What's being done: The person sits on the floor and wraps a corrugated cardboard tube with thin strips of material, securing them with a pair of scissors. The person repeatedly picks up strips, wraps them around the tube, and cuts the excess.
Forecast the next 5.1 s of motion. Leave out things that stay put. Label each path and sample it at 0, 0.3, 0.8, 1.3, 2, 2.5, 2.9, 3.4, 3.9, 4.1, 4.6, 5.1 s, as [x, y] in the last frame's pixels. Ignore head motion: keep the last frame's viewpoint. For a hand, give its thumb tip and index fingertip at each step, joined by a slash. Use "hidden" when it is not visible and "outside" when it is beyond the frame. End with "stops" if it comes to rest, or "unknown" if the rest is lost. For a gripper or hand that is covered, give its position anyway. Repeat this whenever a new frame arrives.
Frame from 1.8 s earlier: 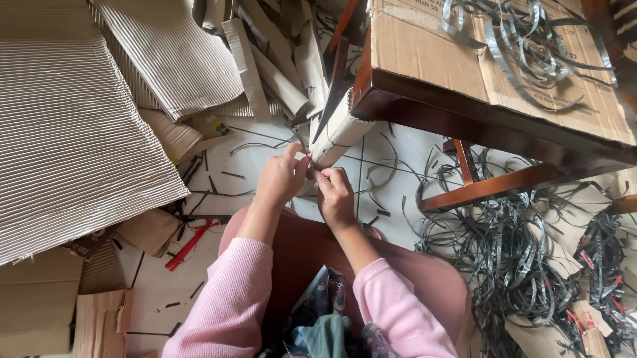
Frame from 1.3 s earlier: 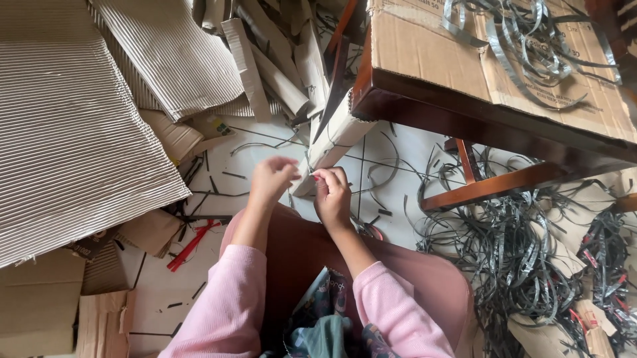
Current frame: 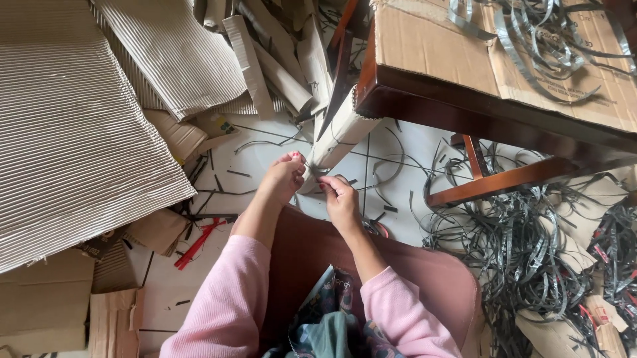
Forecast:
black-handled scissors: [374, 228] [374, 228] [374, 228] [366, 225] [359, 222] [378, 216] [364, 226] [345, 217] [328, 199] [325, 198] [327, 201] [333, 217]
thin black plastic strip: [313, 170] [315, 169] [318, 172] [324, 173] [324, 173] [322, 170] [312, 171] [309, 168] [311, 166] [312, 166] [315, 166] [325, 167]
left hand: [298, 154]/[304, 157] [305, 149]/[309, 150] [310, 143]/[311, 144] [336, 233]/[324, 230] [332, 237]/[323, 240] [328, 167]/[333, 174] [313, 173]/[320, 178] [307, 164]/[304, 166] [298, 164]/[296, 166] [299, 163]/[297, 165] [300, 166]/[300, 168] [283, 160]/[281, 155]
right hand: [321, 183]/[317, 180] [329, 185]/[317, 184] [329, 190]/[319, 189] [353, 198]/[353, 192] [371, 235]/[373, 230] [374, 231]/[375, 226] [382, 248]/[370, 235] [364, 235]/[346, 231] [334, 209]/[340, 224] [326, 205]/[335, 223] [323, 214]/[333, 224] [334, 228]/[341, 234]

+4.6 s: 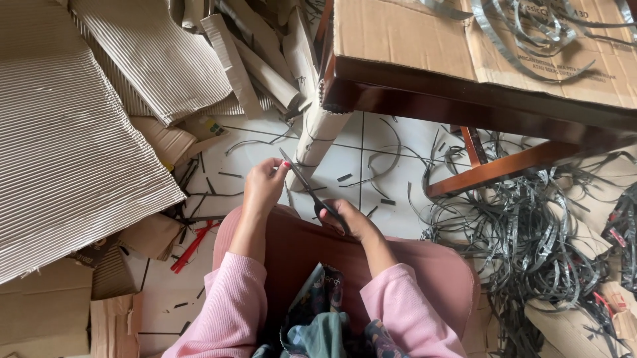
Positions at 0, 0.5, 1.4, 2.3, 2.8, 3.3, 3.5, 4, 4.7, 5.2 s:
black-handled scissors: [316, 199] [323, 214] [393, 219] [380, 242] [389, 280] [366, 251] [354, 245] stops
thin black plastic strip: hidden hidden hidden hidden hidden hidden hidden [375, 188] [350, 208] [361, 193]
left hand: [286, 164]/[287, 166] [268, 160]/[268, 155] [281, 173]/[290, 176] [328, 242]/[313, 241] [325, 280]/[323, 268] [330, 275]/[333, 261] [331, 269]/[335, 256] [348, 271]/[340, 275] [349, 201]/[360, 200] [288, 184]/[276, 170]
right hand: [313, 212]/[324, 221] [326, 225]/[334, 231] [398, 231]/[402, 223] [380, 249]/[393, 244] [396, 290]/[408, 280] [377, 266]/[384, 256] [372, 252]/[375, 248] [366, 210]/[371, 197] [347, 219]/[348, 204] [369, 191]/[365, 191]

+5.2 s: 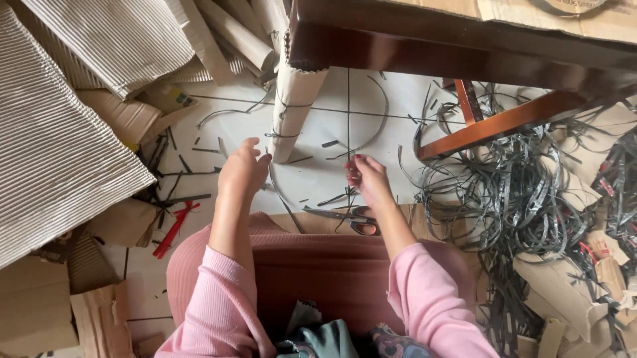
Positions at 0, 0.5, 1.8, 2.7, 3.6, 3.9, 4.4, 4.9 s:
thin black plastic strip: [349, 159] [353, 154] [337, 183] [353, 179] [349, 186] [340, 196] [336, 190] [369, 168]
long crumpled corrugated cardboard piece: hidden hidden [271, 29] [271, 29] [221, 42] [163, 16] outside [7, 26]
left hand: [268, 157]/[255, 142] [244, 139]/[239, 128] [254, 114]/[261, 104] [271, 84]/[272, 97] [260, 84]/[253, 80] [210, 61]/[192, 30] [167, 106]/[119, 98] [253, 152]/[257, 142]
right hand: [357, 158]/[353, 157] [359, 154]/[356, 154] [340, 193]/[341, 193] [336, 201]/[335, 202] [334, 201]/[331, 203] [331, 206]/[328, 209] [338, 198]/[335, 195] [372, 175]/[368, 171]

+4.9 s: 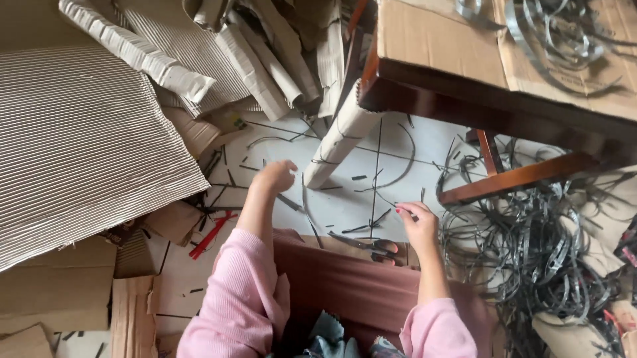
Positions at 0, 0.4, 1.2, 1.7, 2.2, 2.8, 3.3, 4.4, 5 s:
thin black plastic strip: [394, 205] [378, 218] [381, 189] [354, 172] [330, 171] [332, 195] stops
left hand: [291, 176]/[295, 169] [275, 230]/[266, 218] [281, 166]/[272, 161] [298, 159]/[292, 154] [307, 171]/[311, 166] [321, 201]/[318, 203] [329, 196]/[335, 190] [327, 198]/[330, 192] [333, 197]/[342, 186]
right hand: [399, 210]/[396, 206] [382, 220]/[378, 217] [385, 191]/[382, 190] [357, 170]/[355, 174] [342, 176]/[338, 175] [339, 203]/[339, 199] [339, 205]/[338, 204] [321, 205]/[325, 193] [320, 197]/[320, 206]

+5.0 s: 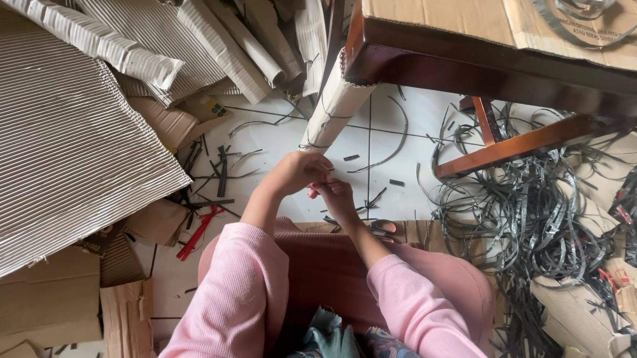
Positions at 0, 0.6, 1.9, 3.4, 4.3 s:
thin black plastic strip: [323, 177] [324, 174] [311, 172] stops
left hand: [324, 184]/[332, 171] [314, 176]/[311, 173] [304, 178]/[307, 175] [281, 153]/[287, 151] [288, 146]/[295, 144]
right hand: [310, 183]/[311, 193] [328, 183]/[330, 181] [313, 179]/[312, 180] [321, 186]/[317, 187] [323, 193]/[317, 194]

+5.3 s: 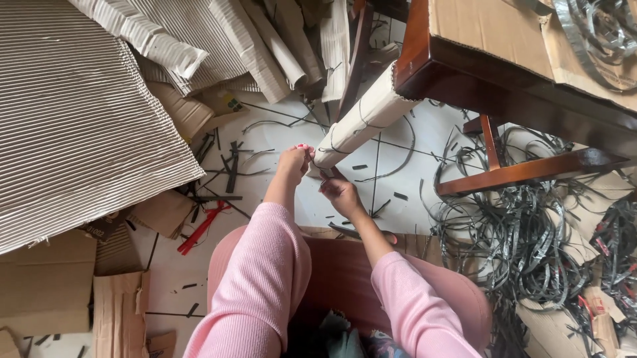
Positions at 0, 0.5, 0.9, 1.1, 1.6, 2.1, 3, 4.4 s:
thin black plastic strip: [318, 169] [321, 168] [321, 170] [321, 170] [323, 168] [320, 173] [309, 161] [315, 170]
left hand: [303, 147]/[308, 146] [302, 147]/[307, 145] [303, 147]/[308, 146] [302, 147]/[309, 147] [300, 147]/[307, 146] [303, 148]/[308, 149] [305, 156]/[304, 153] [311, 166]/[313, 164]
right hand: [319, 189]/[316, 187] [343, 172]/[344, 172] [334, 173]/[336, 168] [325, 173]/[329, 164] [355, 167]/[357, 165] [336, 170]/[336, 163] [323, 176]/[312, 166] [321, 182]/[318, 180]

